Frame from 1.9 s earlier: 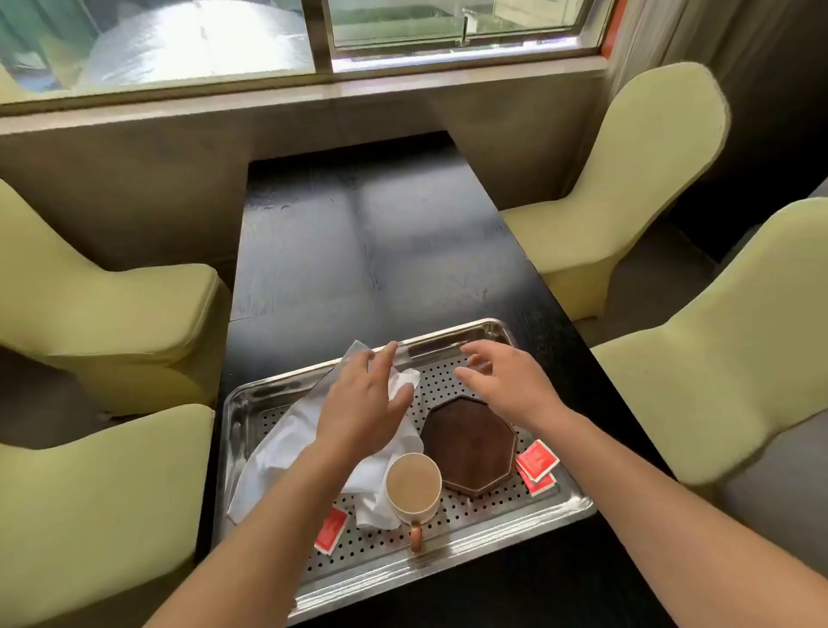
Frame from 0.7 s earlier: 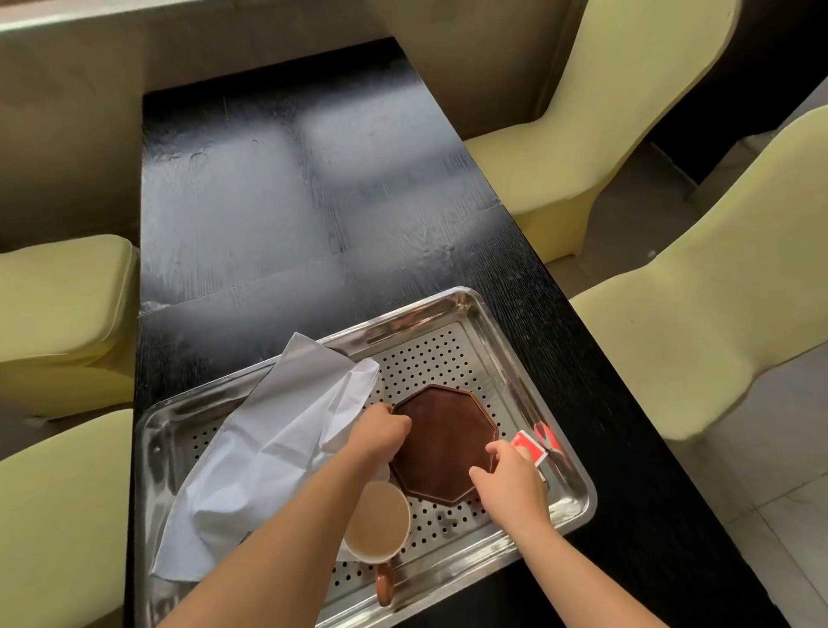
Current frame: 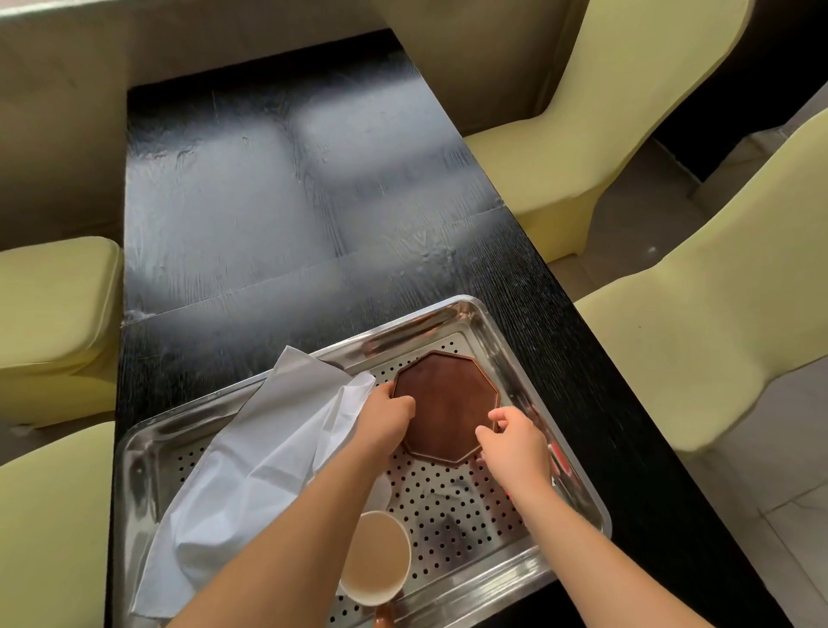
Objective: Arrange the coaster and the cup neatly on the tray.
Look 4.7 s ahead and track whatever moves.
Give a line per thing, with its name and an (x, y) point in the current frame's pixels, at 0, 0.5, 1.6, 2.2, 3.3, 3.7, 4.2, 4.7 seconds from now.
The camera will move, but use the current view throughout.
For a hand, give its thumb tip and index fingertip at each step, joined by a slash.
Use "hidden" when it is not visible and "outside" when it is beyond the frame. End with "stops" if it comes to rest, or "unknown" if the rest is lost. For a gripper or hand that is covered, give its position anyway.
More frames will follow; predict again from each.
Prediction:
cream mug with brown handle: (375, 559) (375, 559) (375, 559) (375, 559) (432, 435) (437, 382) stops
left hand: (411, 417)/(423, 397) (411, 420)/(407, 394) (399, 427)/(391, 386) (321, 570)/(321, 533) outside outside/(309, 626) outside/(311, 627) outside/(305, 621)
right hand: (483, 426)/(488, 411) (497, 412)/(493, 384) (481, 429)/(479, 406) outside/(409, 535) (450, 488)/(461, 508) (457, 418)/(465, 433) (466, 414)/(474, 406) (465, 432)/(469, 423)

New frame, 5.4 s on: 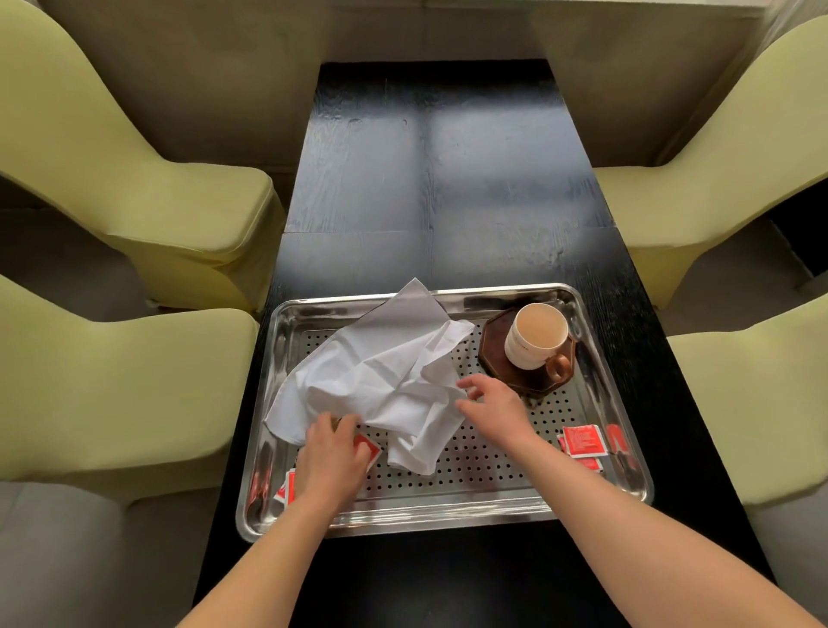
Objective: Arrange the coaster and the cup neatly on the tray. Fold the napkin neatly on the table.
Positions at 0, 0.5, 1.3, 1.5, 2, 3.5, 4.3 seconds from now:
white cloth napkin: (378, 375) (370, 371) (417, 329) (453, 299) (533, 452) (561, 556) (429, 543)
left hand: (360, 438)/(356, 415) (361, 409)/(352, 391) (370, 389)/(357, 372) (346, 360)/(356, 370) (277, 405)/(285, 403) outside/(508, 612) (308, 619)/(286, 595)
right hand: (460, 401)/(456, 385) (409, 372)/(419, 334) (421, 247)/(423, 219) (499, 182)/(500, 145) outside outside (568, 605)/(566, 573)

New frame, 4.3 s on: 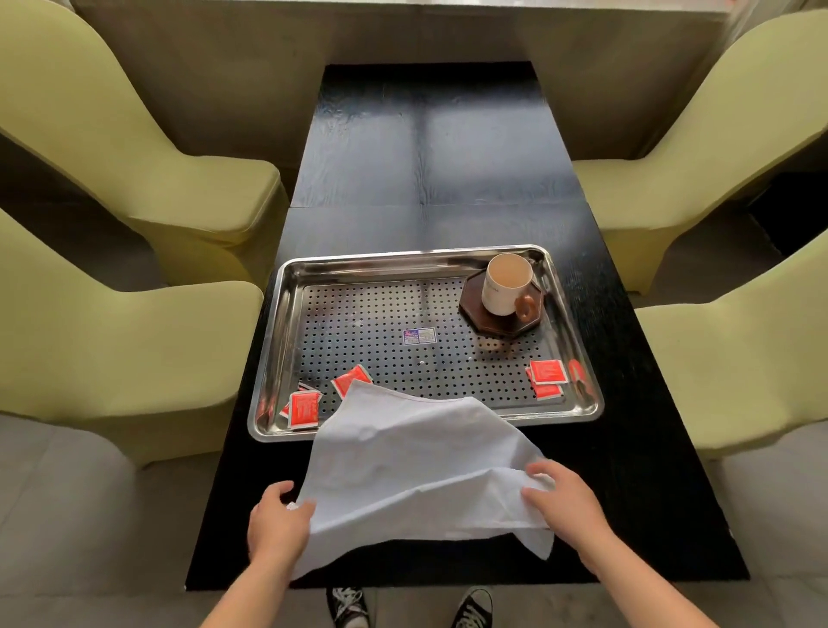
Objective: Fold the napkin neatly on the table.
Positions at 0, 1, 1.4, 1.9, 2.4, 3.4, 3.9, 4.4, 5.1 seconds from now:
white cloth napkin: (417, 473) (427, 486) (427, 486) (427, 486) (427, 486) (395, 502) (384, 492) (421, 452) (421, 448)
perforated stainless steel tray: (419, 337) (421, 332) (420, 315) (422, 278) (422, 265) stops
left hand: (308, 501)/(290, 487) (285, 427)/(292, 435) (289, 405)/(284, 411) (304, 355)/(304, 355) (306, 339)/(308, 341) (343, 372)/(349, 381) (309, 377)/(312, 384) (303, 400)/(288, 389) outside/(337, 528)
right hand: (525, 486)/(526, 465) (546, 423)/(547, 424) (534, 410)/(538, 402) (529, 360)/(532, 353) (525, 341)/(528, 336) (483, 450)/(483, 425) (483, 451)/(484, 453) (512, 377)/(527, 361) (490, 526)/(509, 471)

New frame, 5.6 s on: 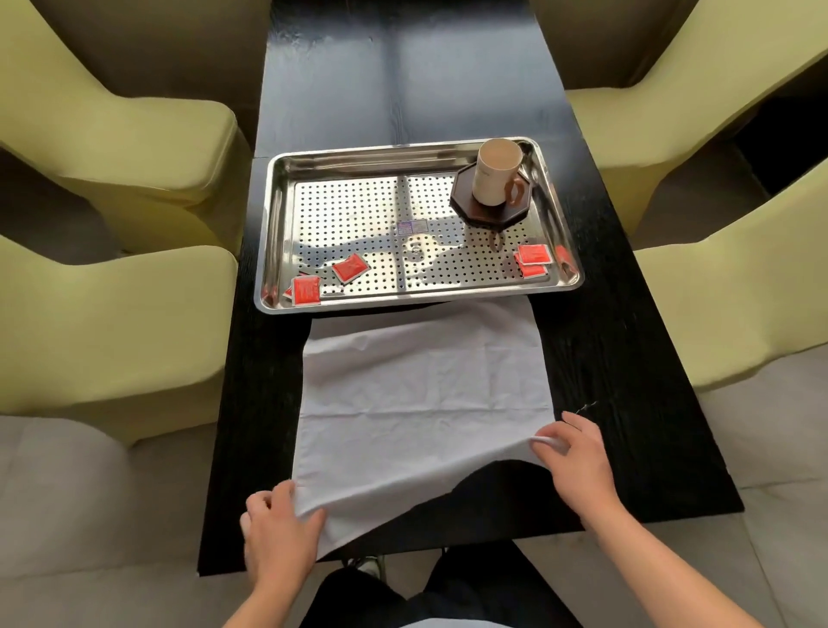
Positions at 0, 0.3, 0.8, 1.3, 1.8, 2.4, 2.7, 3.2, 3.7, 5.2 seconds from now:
white cloth napkin: (420, 408) (425, 407) (424, 398) (416, 404) (414, 443) (405, 424) (407, 420) (408, 422) (404, 410) (400, 422)
left hand: (322, 508)/(293, 484) (323, 496)/(276, 486) (293, 507)/(304, 453) (278, 512)/(291, 500) (273, 507)/(283, 501) (268, 433)/(276, 455) (275, 423)/(284, 437) (272, 429)/(276, 435) (357, 485)/(334, 444) (304, 511)/(280, 505)
right hand: (532, 445)/(532, 444) (544, 441)/(543, 436) (559, 459)/(533, 424) (576, 442)/(565, 445) (559, 427)/(554, 438) (496, 330)/(501, 347) (490, 330)/(498, 343) (491, 332)/(495, 343) (405, 459)/(394, 417) (495, 335)/(490, 331)

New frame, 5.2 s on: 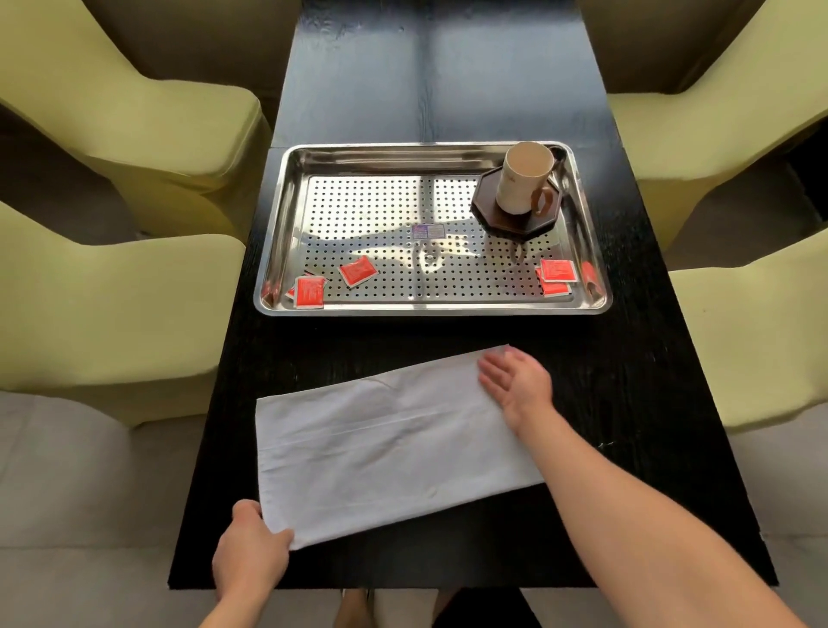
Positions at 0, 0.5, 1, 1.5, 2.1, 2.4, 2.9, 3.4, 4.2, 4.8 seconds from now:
white cloth napkin: (395, 444) (403, 442) (397, 440) (447, 435) (459, 422) (477, 420) (478, 423) (475, 427) (463, 431) (414, 471)
left hand: (285, 529)/(261, 521) (279, 527)/(268, 520) (265, 524)/(265, 510) (379, 452)/(385, 442) (501, 479)/(505, 476) (536, 452)/(540, 453) (535, 471)/(530, 454) (422, 489)/(383, 469) (403, 490)/(410, 481) (338, 532)/(340, 497)
right hand: (507, 357)/(503, 351) (483, 437)/(472, 438) (515, 454)/(512, 447) (431, 410)/(424, 426) (468, 355)/(472, 356) (509, 357)/(511, 358) (508, 366)/(510, 364) (549, 436)/(547, 420) (531, 468)/(540, 456) (478, 520)/(483, 492)

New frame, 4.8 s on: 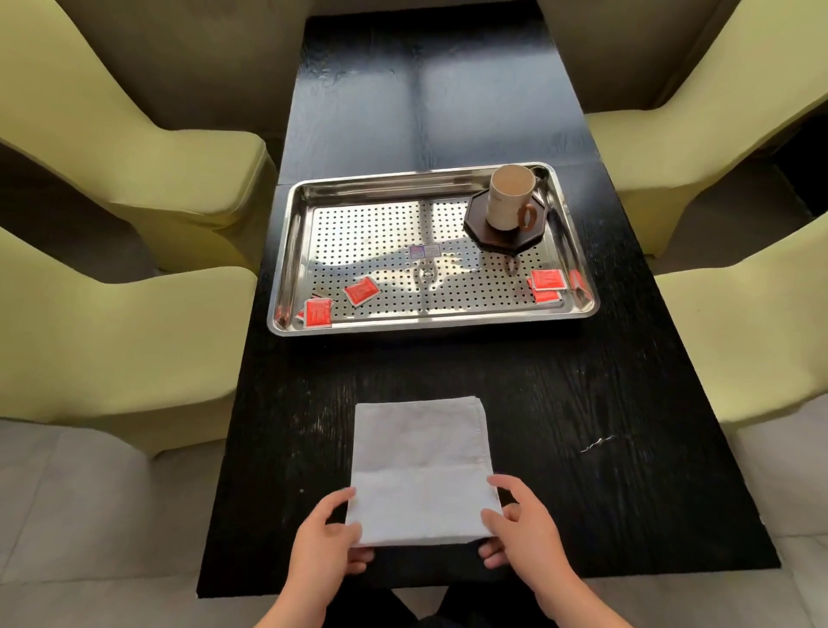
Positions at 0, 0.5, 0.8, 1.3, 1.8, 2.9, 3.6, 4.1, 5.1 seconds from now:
white cloth napkin: (422, 473) (423, 466) (423, 453) (423, 466) stops
left hand: (354, 533)/(354, 501) (353, 525)/(364, 491) (370, 487)/(379, 477) (364, 480)/(368, 483) (362, 472)/(362, 485) (413, 497)/(389, 444) (405, 494)/(382, 448) (393, 499)/(357, 453) (368, 485)/(371, 477)
right hand: (485, 516)/(488, 489) (502, 522)/(485, 491) (487, 469)/(480, 471) (483, 441)/(485, 450) (473, 424)/(477, 434) (436, 509)/(455, 446) (405, 539)/(409, 475) (466, 520)/(475, 467) (418, 424)/(419, 413)

